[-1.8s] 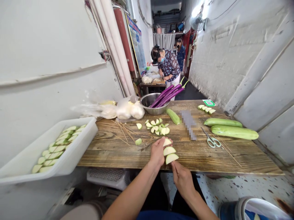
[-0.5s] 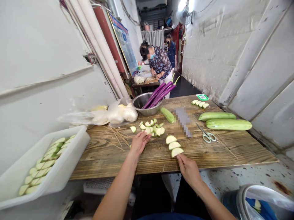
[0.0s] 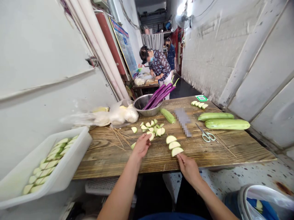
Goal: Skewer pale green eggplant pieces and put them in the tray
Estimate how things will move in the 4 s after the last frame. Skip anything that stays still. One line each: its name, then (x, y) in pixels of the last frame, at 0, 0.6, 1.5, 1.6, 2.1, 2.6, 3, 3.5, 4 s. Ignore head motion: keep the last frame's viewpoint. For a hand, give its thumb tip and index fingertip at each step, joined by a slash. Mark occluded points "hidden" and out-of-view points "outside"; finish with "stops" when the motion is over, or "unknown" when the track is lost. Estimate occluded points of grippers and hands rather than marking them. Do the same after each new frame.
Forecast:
skewer of pale green slices: (174, 145) (169, 154) (167, 155) (168, 155) (169, 154) stops
pale green eggplant slice: (151, 136) (157, 138) (156, 138) (158, 136) (158, 138) (159, 138) (159, 138) (159, 138) (161, 139)
left hand: (152, 135)/(150, 135) (156, 138)/(157, 136) (156, 139)/(156, 134) (156, 139)/(155, 133) (156, 138)/(157, 135) (157, 137)/(157, 136) (158, 137)/(157, 136) (159, 137)/(158, 136) (161, 138)/(160, 137)
right hand: (178, 156)/(175, 157) (175, 167)/(171, 168) (174, 168)/(170, 170) (174, 168)/(171, 170) (175, 168)/(171, 169) stops

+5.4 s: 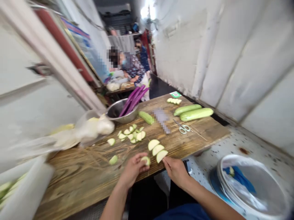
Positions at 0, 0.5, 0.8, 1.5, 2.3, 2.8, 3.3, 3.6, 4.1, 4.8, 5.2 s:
skewer of pale green slices: (158, 150) (178, 151) (171, 149) (156, 144) (149, 153) (150, 148) (135, 151) (137, 151) (140, 150) (142, 151) (145, 152)
pale green eggplant slice: hidden hidden hidden (131, 140) (133, 142) (130, 150) (127, 152) stops
right hand: (164, 160)/(163, 165) (184, 160)/(179, 160) unknown

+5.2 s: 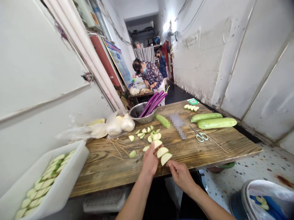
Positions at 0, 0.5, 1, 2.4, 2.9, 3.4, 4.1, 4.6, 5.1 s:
skewer of pale green slices: (162, 152) (161, 154) (171, 148) (159, 159) (160, 159) stops
pale green eggplant slice: (146, 149) (146, 149) (147, 149) (146, 147) (147, 146) (149, 146) (150, 146) (151, 145) (153, 146)
left hand: (155, 143)/(159, 143) (155, 142)/(158, 143) (148, 151)/(146, 145) (146, 144)/(146, 144) (146, 145)/(147, 143) (148, 144)/(148, 143) (149, 143)/(150, 142) (149, 142)/(151, 141) (152, 143)/(153, 143)
right hand: (169, 165)/(168, 172) (168, 166)/(167, 173) (176, 160)/(175, 162) (167, 170)/(165, 176) (168, 172)/(166, 177) stops

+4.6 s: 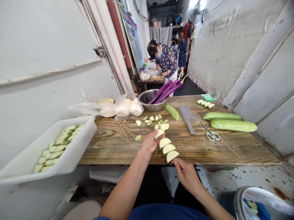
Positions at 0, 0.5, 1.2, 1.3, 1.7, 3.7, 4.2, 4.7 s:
thin bamboo skewer: (229, 147) (229, 147) (229, 147) (229, 147) (229, 147) (222, 139) (223, 135) (189, 145)
left hand: (158, 130)/(160, 130) (160, 131)/(162, 132) (162, 133)/(163, 134) (162, 133)/(163, 134) (157, 132)/(162, 131) (125, 121)/(125, 121) (166, 131)/(164, 126) (160, 134)/(160, 130)
right hand: (175, 163)/(171, 167) (175, 163)/(172, 167) (174, 162)/(171, 167) (173, 161)/(170, 165) (172, 157)/(168, 157) (226, 142)/(225, 145) (230, 144)/(231, 145) (192, 156)/(187, 156)

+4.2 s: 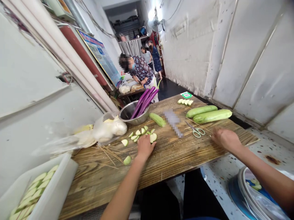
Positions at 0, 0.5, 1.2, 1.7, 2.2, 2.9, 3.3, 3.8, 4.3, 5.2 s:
thin bamboo skewer: (206, 130) (176, 154) (165, 176) (166, 181) (164, 181) (169, 187) (171, 192) stops
pale green eggplant slice: (151, 139) (147, 143) (149, 155) (147, 153) (147, 153) (151, 153) (153, 154) stops
left hand: (154, 142)/(151, 137) (149, 147)/(148, 142) (150, 154)/(149, 151) (146, 151)/(147, 150) (146, 150)/(146, 150) (151, 151)/(151, 151) (153, 151)/(153, 151) stops
right hand: (215, 136)/(216, 136) (182, 163)/(179, 163) (170, 176)/(165, 171) (173, 183)/(167, 177) (172, 183)/(166, 177) (167, 180)/(163, 173) (167, 178)/(161, 173) (167, 177)/(161, 171) (168, 177)/(161, 171) (166, 174)/(160, 168)

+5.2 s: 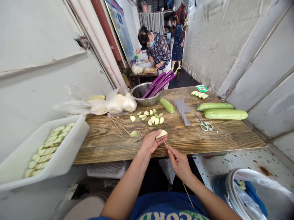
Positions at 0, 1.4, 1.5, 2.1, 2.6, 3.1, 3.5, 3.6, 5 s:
thin bamboo skewer: (175, 164) (173, 165) (174, 165) (172, 161) (173, 155) (174, 153) (174, 154) (174, 154) (173, 160)
pale green eggplant slice: (162, 134) (164, 136) (165, 136) (168, 140) (168, 140) (169, 139) (168, 139) (169, 140) (166, 145)
pale green eggplant slice: (150, 122) (150, 122) (150, 122) (150, 122) (150, 122) (153, 119) (152, 118) (153, 121) (157, 128)
left hand: (161, 131)/(161, 131) (163, 133)/(164, 134) (163, 134)/(165, 134) (166, 137)/(167, 137) (168, 137)/(169, 138) (154, 120)/(150, 118) (152, 119)/(152, 118) (153, 121)/(152, 120) (155, 126)/(156, 126)
right hand: (169, 152)/(164, 146) (169, 150)/(164, 145) (169, 149)/(164, 145) (167, 145)/(165, 150) (168, 145)/(164, 149) (170, 144)/(166, 147) (169, 144)/(165, 148) (169, 145)/(165, 148) (167, 151)/(163, 154)

